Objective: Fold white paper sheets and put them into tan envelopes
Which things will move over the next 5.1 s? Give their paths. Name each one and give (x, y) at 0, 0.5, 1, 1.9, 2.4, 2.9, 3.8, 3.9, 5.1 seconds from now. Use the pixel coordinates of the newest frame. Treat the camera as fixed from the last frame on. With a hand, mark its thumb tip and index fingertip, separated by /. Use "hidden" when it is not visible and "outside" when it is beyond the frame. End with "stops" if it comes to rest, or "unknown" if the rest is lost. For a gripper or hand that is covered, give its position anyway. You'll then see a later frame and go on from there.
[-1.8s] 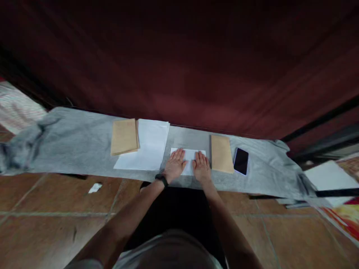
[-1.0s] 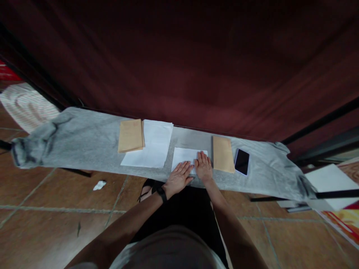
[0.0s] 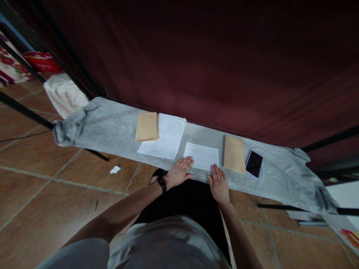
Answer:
left hand: (192, 176)/(194, 162) (189, 176)/(190, 162) (191, 175)/(191, 161) (199, 164)/(197, 153) (193, 163)/(192, 153) (194, 165)/(197, 157) (203, 158)/(205, 151) (203, 156)/(205, 150) (200, 178)/(203, 168)
right hand: (209, 178)/(212, 167) (209, 179)/(213, 167) (207, 179)/(207, 168) (207, 179)/(209, 168) (207, 179)/(209, 169) (201, 162)/(200, 155) (205, 161)/(205, 153) (205, 160)/(205, 153) (202, 161)/(201, 154)

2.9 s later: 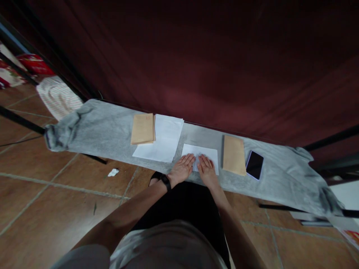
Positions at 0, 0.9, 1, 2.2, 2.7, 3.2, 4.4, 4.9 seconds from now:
folded white paper sheet: (199, 159) (199, 158) (200, 158) (198, 159) (198, 158) (199, 160) (200, 159) (201, 151)
left hand: (192, 168)/(195, 159) (201, 160)/(203, 153) (201, 159)/(203, 151) (198, 182)/(201, 171) (191, 180)/(193, 167) (187, 183)/(188, 167) unknown
right hand: (199, 165)/(198, 157) (204, 163)/(203, 155) (203, 163)/(203, 155) (200, 164)/(199, 156) (205, 172)/(207, 162) (211, 180)/(215, 169) (192, 176)/(195, 166) (206, 163)/(203, 160)

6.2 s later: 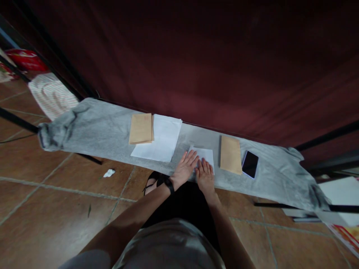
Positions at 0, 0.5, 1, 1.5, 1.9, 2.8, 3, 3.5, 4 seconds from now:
left hand: (193, 167)/(200, 158) (198, 172)/(199, 160) (198, 173)/(199, 161) unknown
right hand: (198, 170)/(199, 161) (198, 171)/(199, 162) (205, 173)/(208, 164) (212, 174)/(215, 166) (192, 164)/(193, 156) (198, 159)/(199, 152) (198, 159)/(199, 152) (198, 159)/(200, 152) (200, 163)/(200, 155)

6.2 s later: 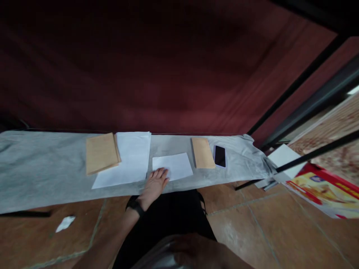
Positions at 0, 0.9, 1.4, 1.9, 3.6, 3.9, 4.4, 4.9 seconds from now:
left hand: (167, 178)/(168, 171) (168, 166)/(165, 157) (169, 175)/(167, 165) (168, 176)/(166, 166) (162, 177)/(159, 178) (160, 174)/(157, 168) (163, 181)/(165, 180) (162, 170)/(161, 171)

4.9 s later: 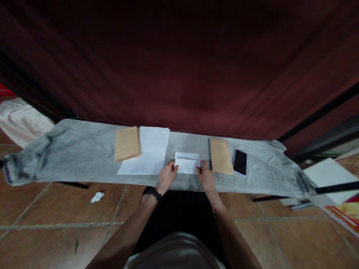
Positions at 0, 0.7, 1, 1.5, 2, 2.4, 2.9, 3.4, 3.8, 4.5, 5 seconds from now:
left hand: (177, 167)/(176, 168) (178, 163)/(176, 162) (178, 161)/(176, 159) (178, 158)/(175, 158) (178, 158)/(175, 158) (189, 163)/(188, 156) (187, 169)/(184, 159) (182, 168)/(178, 158) stops
right hand: (198, 168)/(201, 163) (198, 165)/(200, 160) (198, 163)/(200, 158) (197, 161)/(200, 157) (189, 167)/(190, 159) (190, 168)/(190, 159) (191, 167)/(192, 159) (196, 167)/(199, 159) (188, 166)/(188, 158) (188, 162)/(189, 154) (192, 162)/(195, 154)

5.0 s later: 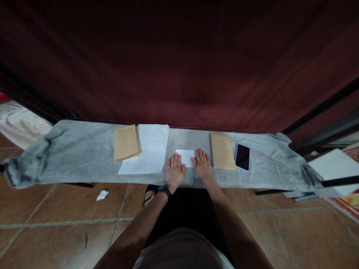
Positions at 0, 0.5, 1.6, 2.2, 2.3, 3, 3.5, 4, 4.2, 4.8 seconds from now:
left hand: (183, 166)/(180, 155) (197, 162)/(194, 153) (181, 161)/(177, 152) (190, 172)/(188, 162) (190, 173)/(188, 162) (187, 173)/(184, 162) (186, 175)/(179, 162) (193, 176)/(189, 164) (191, 175)/(190, 164) (186, 165)/(185, 156)
right hand: (193, 159)/(196, 151) (195, 161)/(196, 152) (194, 159)/(196, 151) (195, 159)/(196, 151) (195, 159)/(196, 151) (192, 174)/(193, 163) unknown

